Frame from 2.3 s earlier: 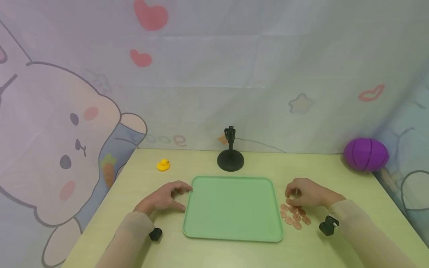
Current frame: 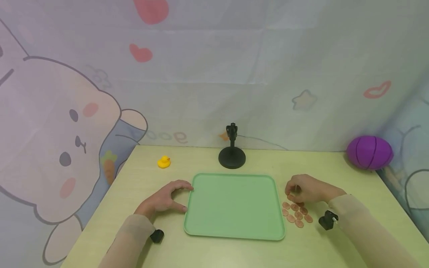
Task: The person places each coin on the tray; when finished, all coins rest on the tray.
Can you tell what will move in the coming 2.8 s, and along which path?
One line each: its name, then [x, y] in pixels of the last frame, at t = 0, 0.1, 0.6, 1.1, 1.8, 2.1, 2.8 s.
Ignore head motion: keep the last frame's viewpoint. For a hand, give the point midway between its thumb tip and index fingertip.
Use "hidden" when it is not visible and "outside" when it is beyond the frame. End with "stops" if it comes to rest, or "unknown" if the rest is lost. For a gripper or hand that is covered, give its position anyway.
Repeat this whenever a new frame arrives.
copper coin: [291, 197] [291, 197] [291, 196] [291, 196] [289, 189] [277, 189] [250, 185]
right hand: [284, 193] [284, 193] [285, 194] [286, 193] [281, 186] [270, 186] [245, 184]

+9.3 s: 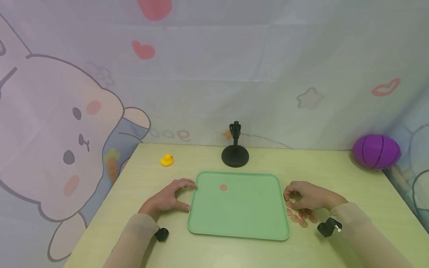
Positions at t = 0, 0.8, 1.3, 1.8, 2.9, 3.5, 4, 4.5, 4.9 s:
copper coin: [290, 203] [291, 198] [291, 197] [292, 196] [290, 191] [271, 188] [253, 188] [241, 189] [236, 187]
right hand: [282, 199] [284, 195] [285, 194] [284, 193] [282, 187] [266, 185] [248, 185] [237, 186] [232, 185]

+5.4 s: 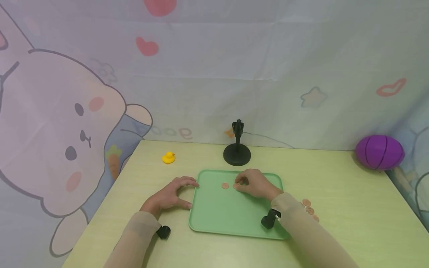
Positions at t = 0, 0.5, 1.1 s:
right hand: [233, 182] [232, 183] [244, 182]

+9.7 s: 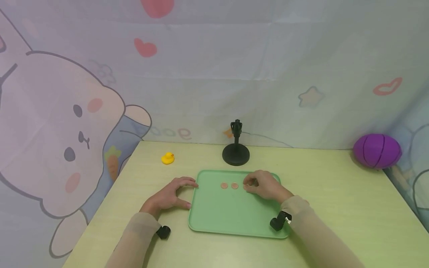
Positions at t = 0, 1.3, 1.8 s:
right hand: [241, 183] [240, 182] [256, 182]

